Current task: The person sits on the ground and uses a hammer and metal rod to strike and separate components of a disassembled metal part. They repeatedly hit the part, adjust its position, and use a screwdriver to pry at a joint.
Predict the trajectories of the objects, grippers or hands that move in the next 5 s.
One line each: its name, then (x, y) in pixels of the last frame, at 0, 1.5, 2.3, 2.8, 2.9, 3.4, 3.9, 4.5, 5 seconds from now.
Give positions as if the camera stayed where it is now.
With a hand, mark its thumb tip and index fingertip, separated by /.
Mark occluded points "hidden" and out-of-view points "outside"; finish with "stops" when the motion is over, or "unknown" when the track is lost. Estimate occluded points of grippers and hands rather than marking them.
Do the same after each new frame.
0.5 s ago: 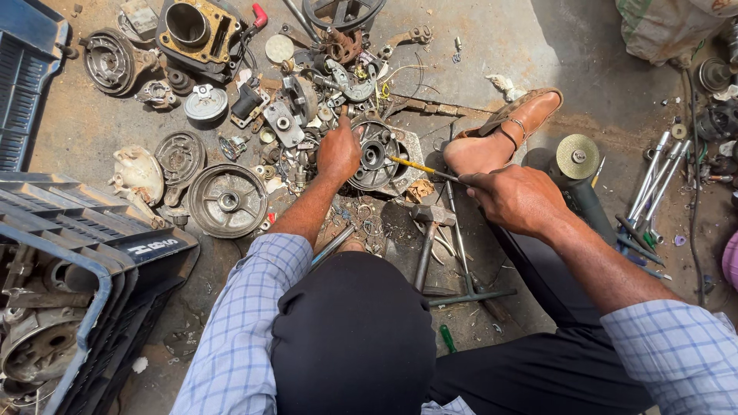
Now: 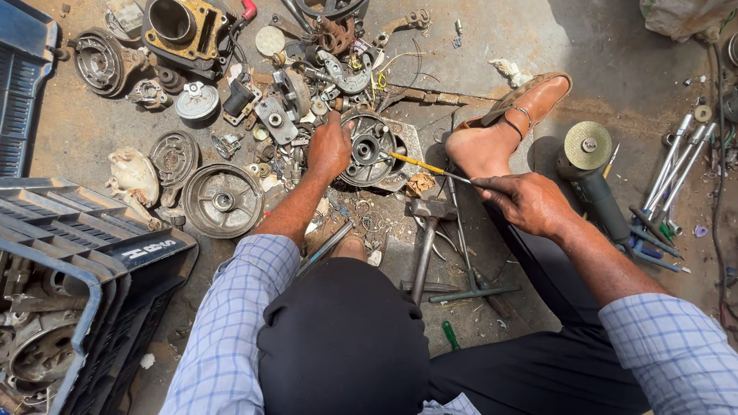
yellow-shafted screwdriver: (444, 174) (429, 186) (433, 156) (429, 186) (434, 185) (438, 165) (414, 189) (423, 208) (412, 212)
small dark metal ring piece: (364, 150) (364, 150) (364, 150) (364, 150) (364, 150) (364, 150) (364, 150) (357, 142) (294, 102)
left hand: (353, 118)/(342, 122) (351, 112)/(341, 113) (359, 113)/(345, 103) (350, 113)/(339, 105) (353, 113)/(341, 106) (356, 112)/(344, 104) (342, 108)/(336, 107) (374, 161)/(352, 121) (314, 113)/(286, 80)
right hand: (486, 199)/(476, 185) (461, 211)/(454, 196) (480, 173)/(462, 162) (468, 215)/(453, 196) (478, 220)/(457, 196) (484, 185)/(467, 171) (449, 217)/(438, 197) (445, 248)/(444, 229) (432, 251)/(431, 232)

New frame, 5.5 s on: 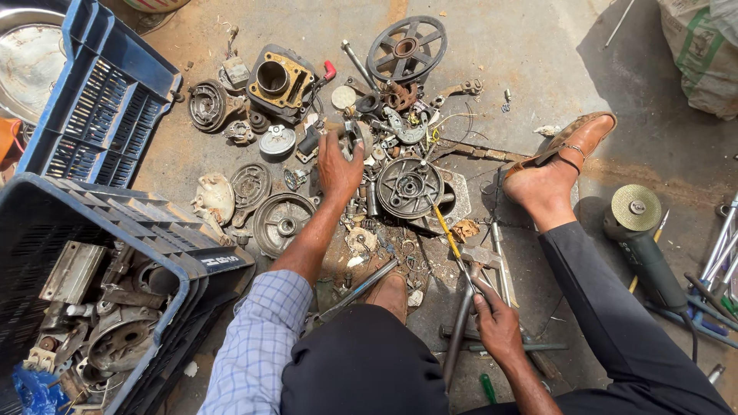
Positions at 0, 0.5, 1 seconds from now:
left hand: (364, 145)/(343, 127) (403, 202)/(376, 174) (399, 203)/(382, 166)

